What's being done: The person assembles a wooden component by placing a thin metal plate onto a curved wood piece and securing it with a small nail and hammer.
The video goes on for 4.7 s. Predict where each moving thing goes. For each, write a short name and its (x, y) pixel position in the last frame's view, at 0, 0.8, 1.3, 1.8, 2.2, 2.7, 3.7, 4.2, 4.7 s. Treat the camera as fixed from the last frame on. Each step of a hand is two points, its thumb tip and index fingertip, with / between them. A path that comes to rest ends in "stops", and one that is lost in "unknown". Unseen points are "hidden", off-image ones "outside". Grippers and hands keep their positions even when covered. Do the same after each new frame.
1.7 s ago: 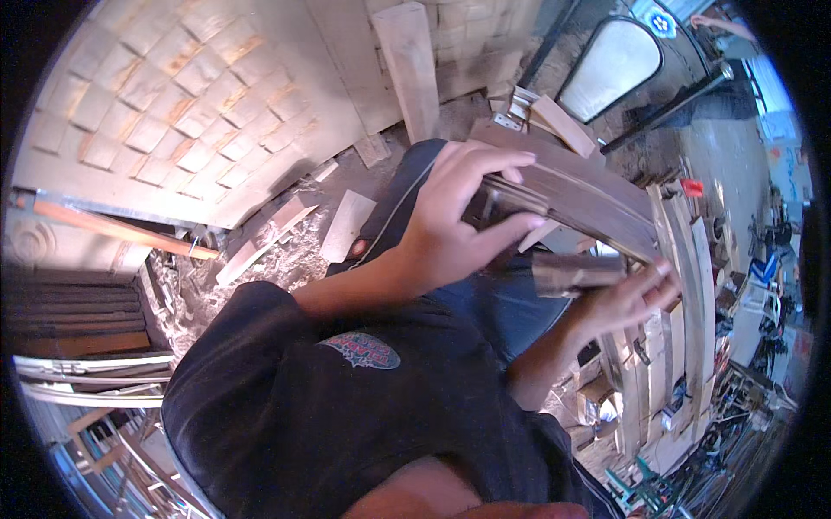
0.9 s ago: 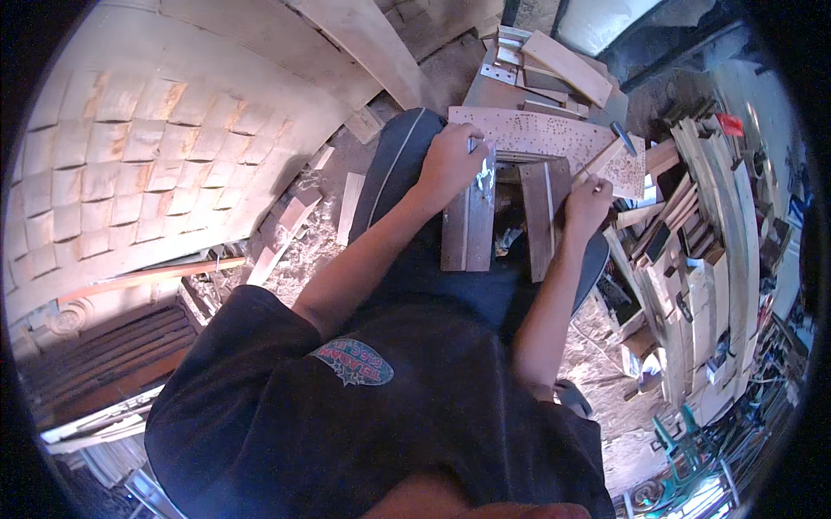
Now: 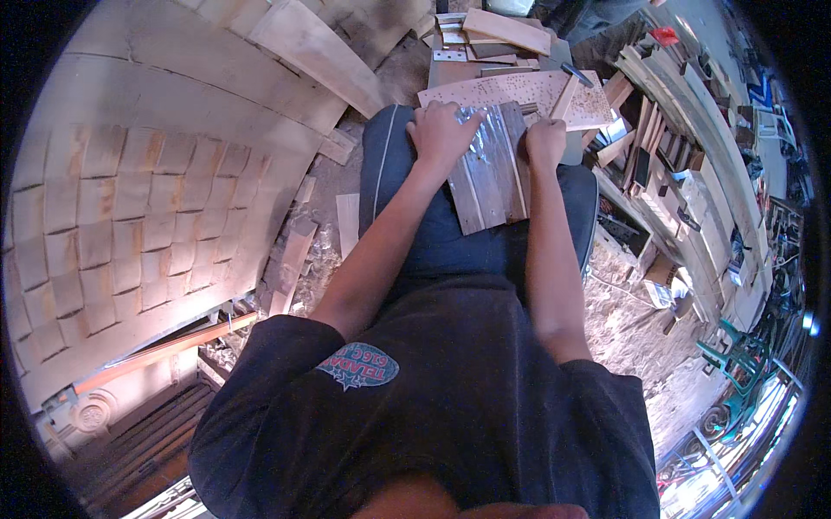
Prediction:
left hand: (484, 116)/(456, 112) (480, 111)/(462, 108) (481, 118)/(469, 109) (481, 121)/(468, 108) (479, 120)/(468, 108) (479, 121)/(473, 108) (483, 128)/(471, 115) (484, 130)/(479, 113) (489, 137)/(478, 113)
right hand: (544, 119)/(548, 125) (537, 146)/(539, 150) (529, 145)/(534, 150) (527, 146)/(531, 151) (527, 146)/(531, 152) (528, 148)/(531, 153) (532, 156)/(534, 162) stops

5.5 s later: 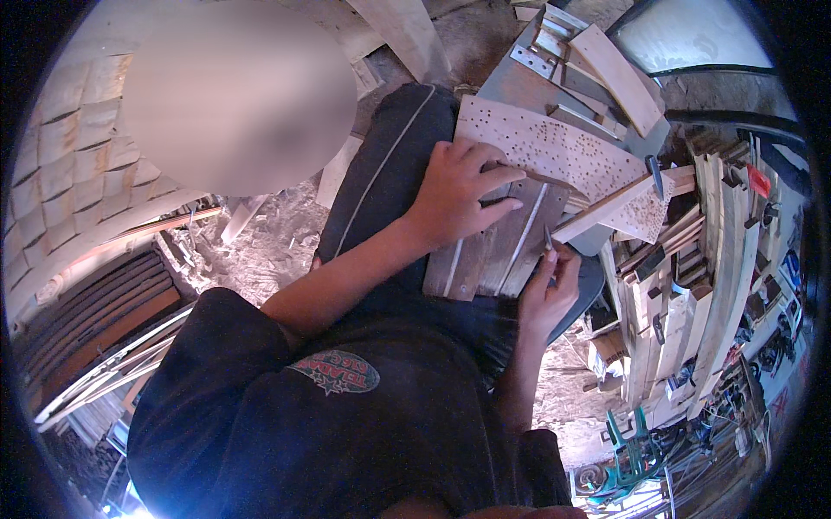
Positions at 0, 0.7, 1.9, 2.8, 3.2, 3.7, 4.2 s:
small thin nail: (548, 237) (549, 213) stops
left hand: (512, 208)/(520, 175) (516, 197)/(510, 167) (533, 175)/(521, 163) (496, 175)/(473, 110) (509, 197)/(477, 120) (513, 186)/(483, 125) (509, 186)/(486, 132)
right hand: (553, 252)/(551, 249) (554, 223)/(554, 230) (553, 222)/(551, 228) (552, 222)/(550, 227) (553, 221)/(550, 226) (552, 224)/(551, 230) (552, 225)/(552, 233)

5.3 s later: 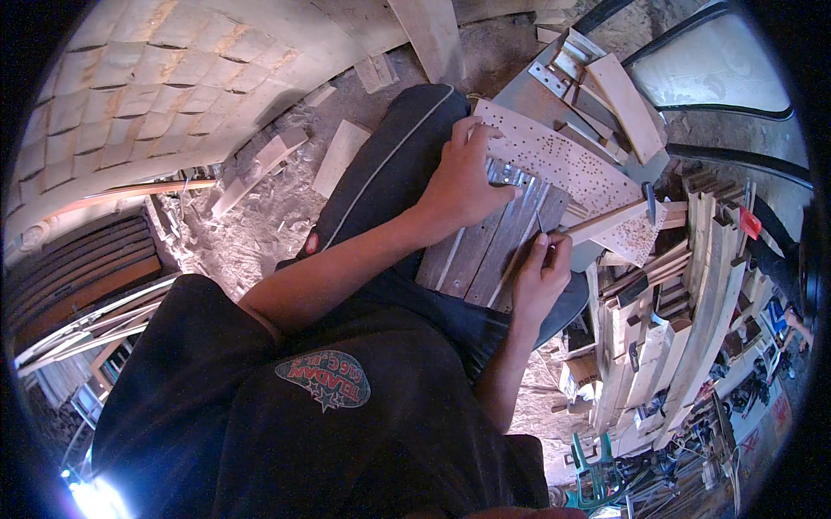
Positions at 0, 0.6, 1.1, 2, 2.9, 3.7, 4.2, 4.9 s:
dark wooden slat with pale stripe: (467, 234) (467, 234) (466, 234) (466, 233) (469, 219) (475, 212) (478, 204) (477, 205)
small thin nail: (540, 224) (554, 212) (536, 180) (525, 177) hidden hidden hidden hidden
left hand: (511, 191)/(496, 133) (514, 187)/(495, 138) (516, 186)/(496, 139) (517, 184)/(496, 139) (471, 221)/(430, 156) (491, 217)/(503, 217) (489, 223)/(502, 216) (481, 245)/(499, 226)
right hand: (544, 235)/(545, 243) (560, 222)/(566, 221) (548, 185)/(552, 185) (537, 182)/(540, 177) (536, 176)/(538, 167) (535, 176)/(540, 169) (537, 164)/(544, 161) (536, 158)/(545, 154)

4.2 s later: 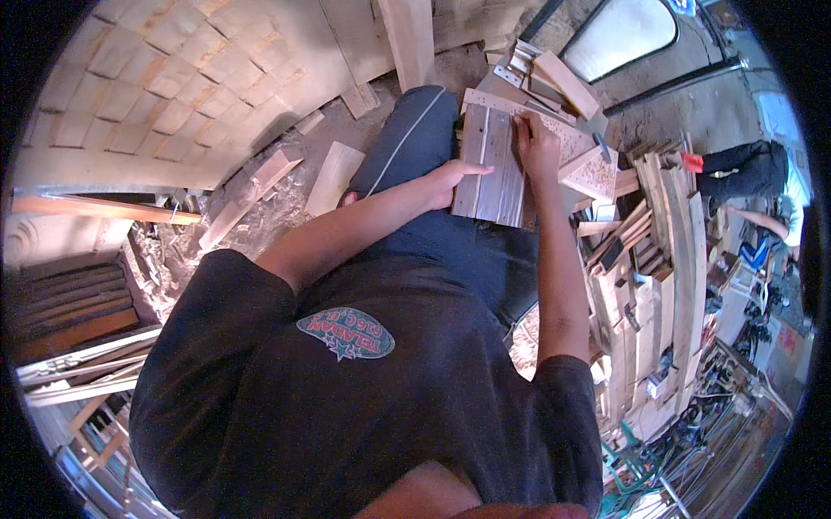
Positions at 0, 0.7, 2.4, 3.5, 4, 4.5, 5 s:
left hand: (492, 168)/(497, 172) (490, 187)/(497, 179) stops

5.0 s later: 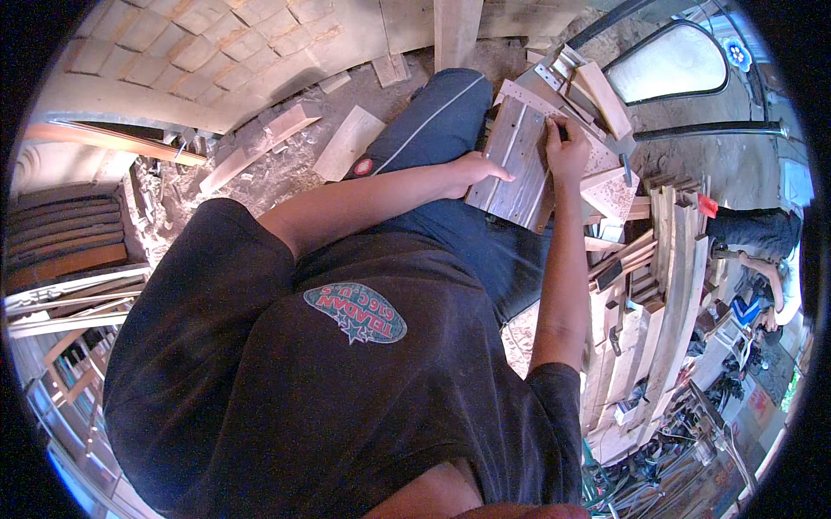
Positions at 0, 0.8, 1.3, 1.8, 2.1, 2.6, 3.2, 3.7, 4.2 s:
dark wooden slat with pale stripe: (505, 154) (505, 152) (497, 169) (493, 169) (491, 170) (498, 168) (505, 164) stops
dark wooden slat with pale stripe: (539, 178) (540, 176) (537, 180) (536, 181) (537, 179) (547, 165) (550, 162) (547, 170) (547, 173)
small thin nail: hidden hidden hidden hidden (542, 118) (556, 126) (556, 132) (579, 140) (585, 164)
left hand: (513, 179)/(513, 172) (515, 180)/(513, 171) (539, 134)/(529, 86) (541, 127)/(518, 121) (538, 129)/(518, 125) (534, 135)/(519, 124) (536, 137)/(522, 123) (533, 138)/(519, 123) (534, 133)/(531, 119)
right hand: (551, 118)/(554, 117) (554, 117)/(556, 116) (552, 118)/(554, 118) (551, 121)/(552, 121) (554, 123)/(556, 117) (569, 127)/(574, 122) (569, 131)/(574, 127) (592, 138)/(595, 137) (597, 167)/(600, 167)

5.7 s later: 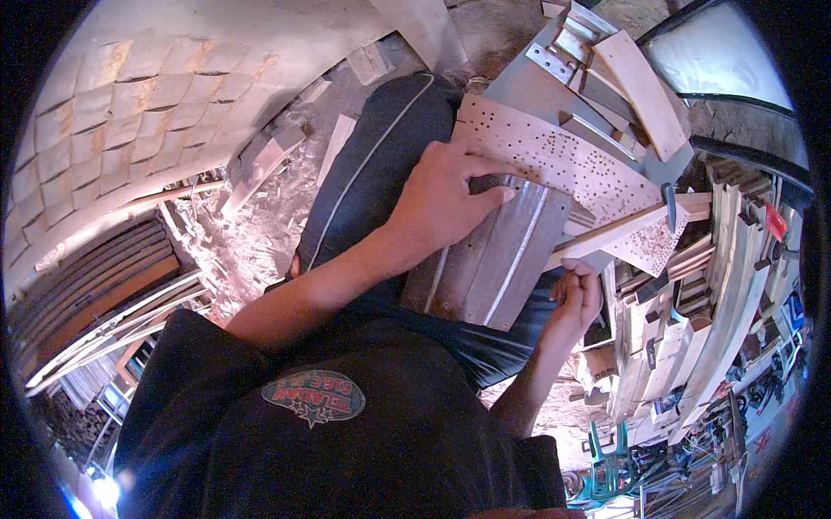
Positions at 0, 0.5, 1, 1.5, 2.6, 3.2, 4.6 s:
left hand: (504, 198)/(500, 170) (504, 199)/(506, 172) (505, 200)/(510, 173) (503, 200)/(510, 173) (501, 214)/(513, 174) (504, 215)/(513, 174) (506, 207)/(491, 161)
right hand: (576, 273)/(567, 263) (541, 265)/(537, 268) (543, 265)/(539, 275) (536, 266)/(536, 276) (536, 263)/(539, 280) (537, 262)/(537, 278) (541, 258)/(540, 276)

